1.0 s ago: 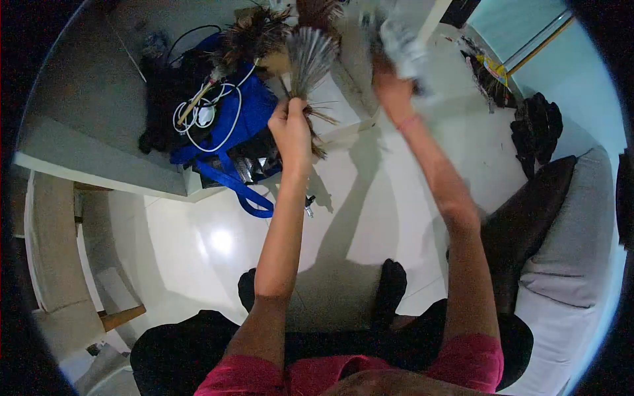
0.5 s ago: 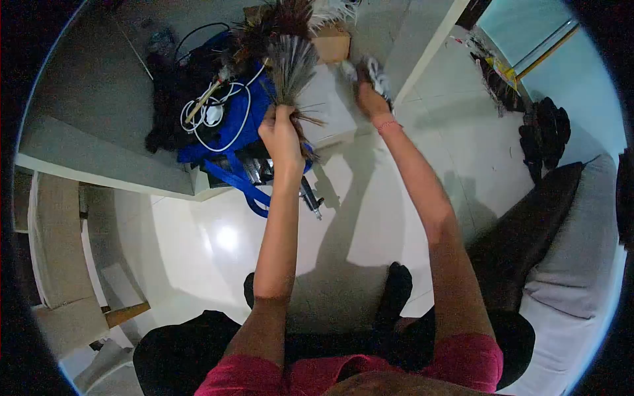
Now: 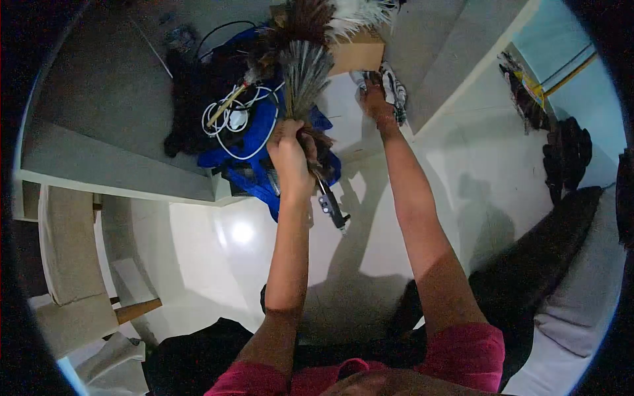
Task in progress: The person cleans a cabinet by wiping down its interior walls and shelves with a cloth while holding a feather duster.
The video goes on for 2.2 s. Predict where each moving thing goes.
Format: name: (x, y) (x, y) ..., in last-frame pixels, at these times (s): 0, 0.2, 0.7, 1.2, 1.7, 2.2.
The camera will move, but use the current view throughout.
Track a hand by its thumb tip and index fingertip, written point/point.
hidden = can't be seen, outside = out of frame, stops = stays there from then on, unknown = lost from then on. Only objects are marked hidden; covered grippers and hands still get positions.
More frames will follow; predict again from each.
gray feather duster: (301, 91) (292, 89) (304, 93) (267, 119) (282, 120) (158, 190)
gray and white checked cloth: (384, 91) (352, 95) (403, 148) (353, 155) (362, 134) (342, 197)
left hand: (297, 121)/(302, 128) (284, 118)/(290, 125) (299, 119)/(307, 127) (267, 149)/(275, 157) (267, 161)/(276, 156) (156, 231)/(154, 208)
right hand: (358, 90)/(362, 73) (332, 108)/(329, 89) (385, 140)/(406, 131) (332, 166)/(347, 144) (338, 150)/(335, 127) (323, 165)/(333, 168)

